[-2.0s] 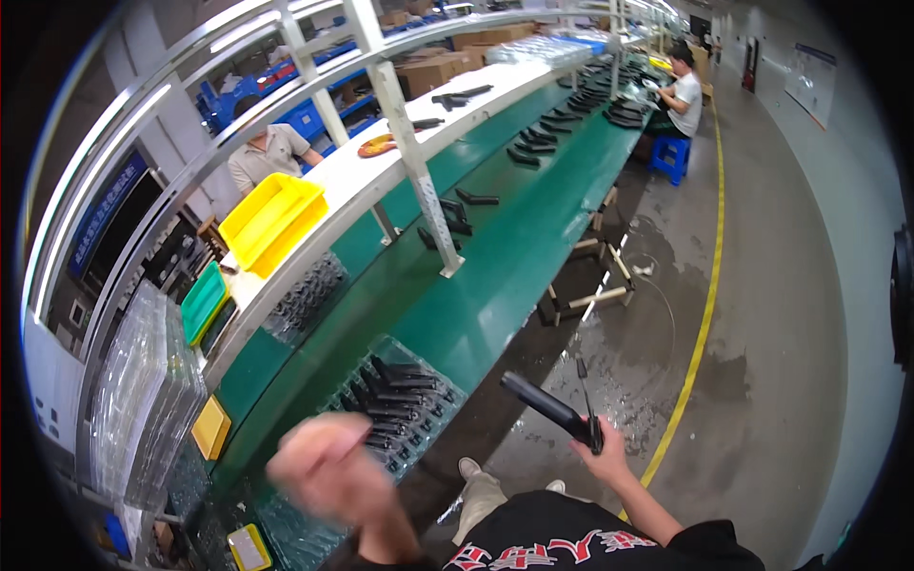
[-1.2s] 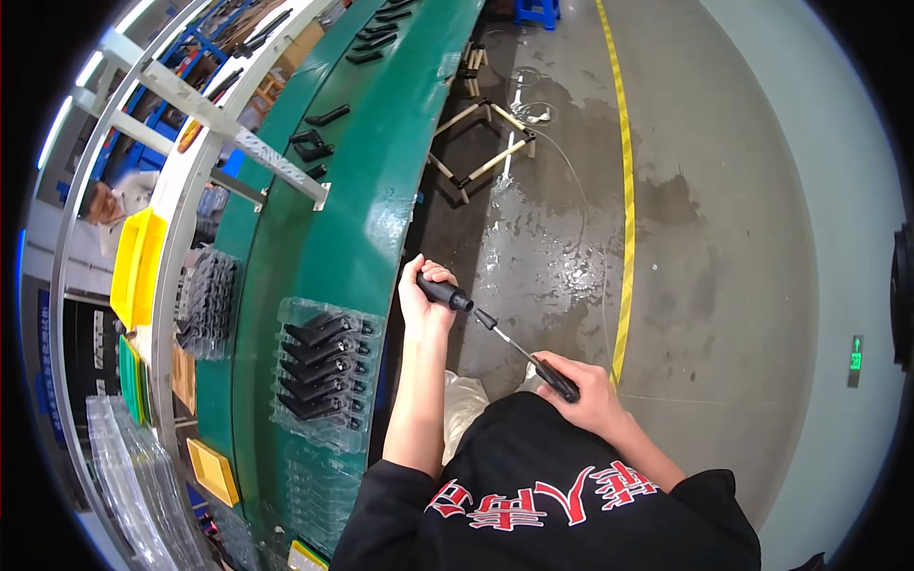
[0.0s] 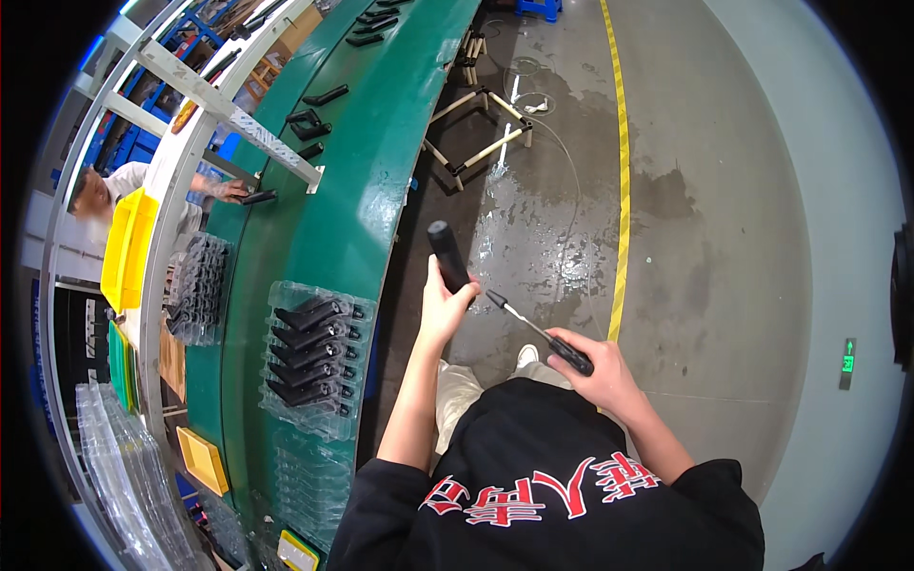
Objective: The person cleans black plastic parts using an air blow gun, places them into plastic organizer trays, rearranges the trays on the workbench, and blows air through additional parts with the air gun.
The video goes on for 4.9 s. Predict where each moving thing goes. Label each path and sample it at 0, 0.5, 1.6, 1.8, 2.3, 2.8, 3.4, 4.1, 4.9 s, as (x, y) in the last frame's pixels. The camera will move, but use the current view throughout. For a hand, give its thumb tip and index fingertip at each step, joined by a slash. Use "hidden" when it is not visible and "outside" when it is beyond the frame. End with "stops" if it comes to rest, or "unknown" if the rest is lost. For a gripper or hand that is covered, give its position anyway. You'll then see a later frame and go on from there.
black air blow gun: (563, 350) (561, 321) (547, 354) (546, 350) (550, 312) (566, 288) (575, 296) (592, 257) (527, 351)
black angled plastic part: (451, 267) (460, 306) (410, 317) (408, 320) (525, 342) (527, 328) (529, 338) (533, 315) (393, 274)
left hand: (471, 276)/(464, 271) (489, 312)/(476, 305) (437, 323)/(436, 314) (437, 326)/(435, 317) (541, 375)/(548, 316) (537, 358)/(532, 361) (543, 375)/(536, 371) (532, 347)/(519, 334) (386, 246)/(387, 252)
right hand: (556, 365)/(554, 338) (552, 338)/(549, 306) (548, 372)/(537, 341) (545, 370)/(536, 340) (535, 361)/(528, 330) (538, 334)/(528, 294) (543, 348)/(535, 302) (557, 276)/(561, 248) (520, 370)/(510, 331)

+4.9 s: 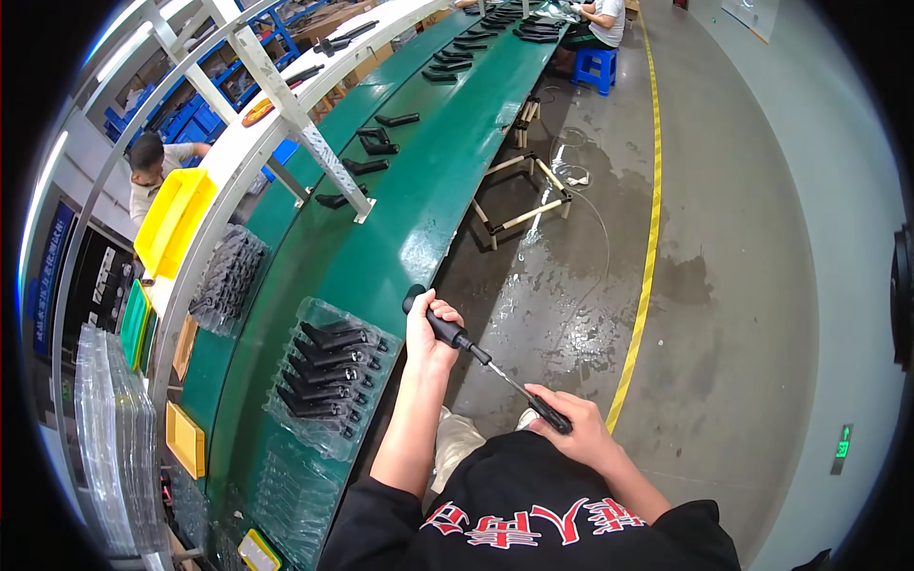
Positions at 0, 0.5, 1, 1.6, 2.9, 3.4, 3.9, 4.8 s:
black air blow gun: (541, 408) (538, 415) (539, 405) (542, 394) (555, 363) (547, 350) (553, 341) (461, 304)
black angled plastic part: (430, 318) (420, 318) (423, 323) (460, 326) (449, 341) (347, 314) (298, 257) (298, 257)
left hand: (429, 292)/(429, 297) (421, 291)/(425, 292) (445, 327)/(462, 304) (475, 336)/(470, 333) (431, 330)/(461, 361) (364, 311)/(373, 317) (324, 260)/(342, 258) (317, 413)/(308, 424)
right hand: (532, 424)/(529, 388) (532, 427)/(530, 395) (530, 420)/(528, 387) (533, 408)/(534, 376) (550, 374)/(551, 349) (538, 358)/(543, 344) (542, 352)/(551, 340) (454, 319)/(459, 304)

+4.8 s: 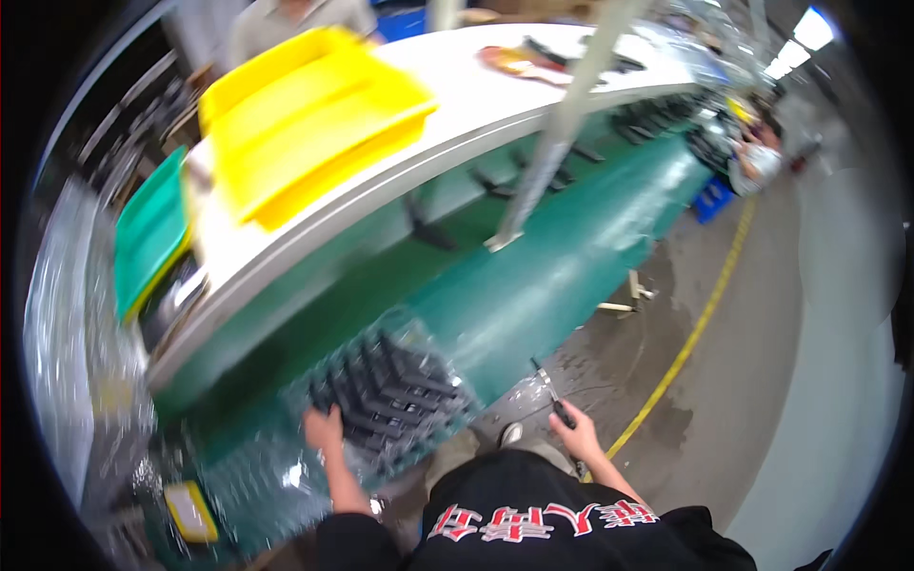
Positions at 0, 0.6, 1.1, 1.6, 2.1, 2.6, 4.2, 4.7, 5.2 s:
black air blow gun: (560, 408) (602, 408) (655, 444) (656, 455) (625, 497) (618, 505) (607, 504) (611, 508) (618, 520)
black angled plastic part: (324, 407) (488, 360) (637, 431) (637, 400) (611, 380) (598, 403) (587, 443) (585, 458) (575, 449)
left hand: (329, 414)/(312, 417) (488, 373)/(492, 354) (633, 427)/(651, 422) (643, 378)/(644, 386) (617, 367)/(618, 377) (607, 384)/(603, 391) (594, 434)/(594, 444) (579, 469)/(583, 465) (570, 459)/(581, 459)
right hand: (550, 420)/(555, 403) (598, 420)/(599, 408) (651, 456)/(646, 446) (653, 459)/(657, 446) (615, 504)/(629, 484) (610, 510)/(622, 491) (599, 511)/(605, 500) (605, 514)/(611, 504) (610, 527)/(615, 518)

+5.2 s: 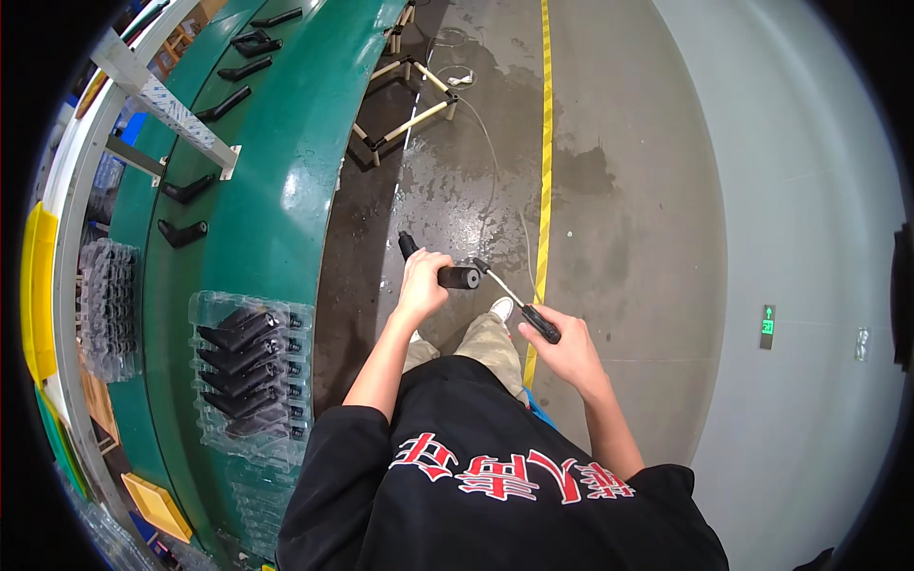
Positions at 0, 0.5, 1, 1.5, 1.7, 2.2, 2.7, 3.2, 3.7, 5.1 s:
black air blow gun: (534, 318) (517, 327) (510, 320) (511, 323) (511, 323) (517, 311) (507, 304) (519, 329) (502, 349) (515, 313)
black angled plastic part: (433, 271) (412, 262) (401, 258) (413, 257) (419, 259) (437, 266) (444, 283) (415, 271) (400, 269) (428, 297)
left hand: (438, 284)/(449, 275) (423, 271)/(430, 266) (415, 268)/(420, 261) (437, 271)/(438, 266) (445, 277)/(447, 271) (458, 287)/(462, 280) (466, 305)/(465, 301) (423, 267)/(423, 250) (383, 210)/(404, 229) (407, 225)/(436, 265)
right hand: (529, 334)/(532, 318) (516, 342)/(517, 329) (508, 336)/(510, 324) (511, 338)/(513, 329) (512, 338)/(514, 329) (516, 324)/(521, 318) (506, 318)/(512, 312) (514, 343)/(515, 326) (500, 363)/(497, 339) (508, 333)/(508, 312)

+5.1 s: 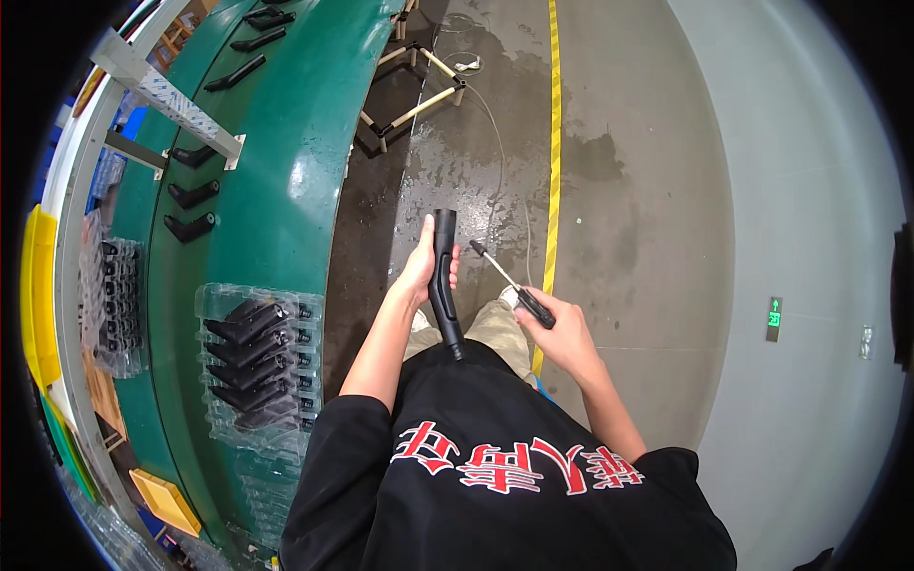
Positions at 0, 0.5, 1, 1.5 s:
black air blow gun: (530, 303) (506, 351) (510, 348) (512, 311)
black angled plastic part: (441, 285) (418, 264) (419, 266) (427, 273)
left hand: (419, 213)/(449, 253) (395, 193)/(424, 232) (395, 192)/(428, 234) (409, 200)/(442, 245)
right hand: (523, 323)/(523, 301) (509, 367)/(505, 343) (510, 362)/(506, 339) (507, 330)/(506, 307)

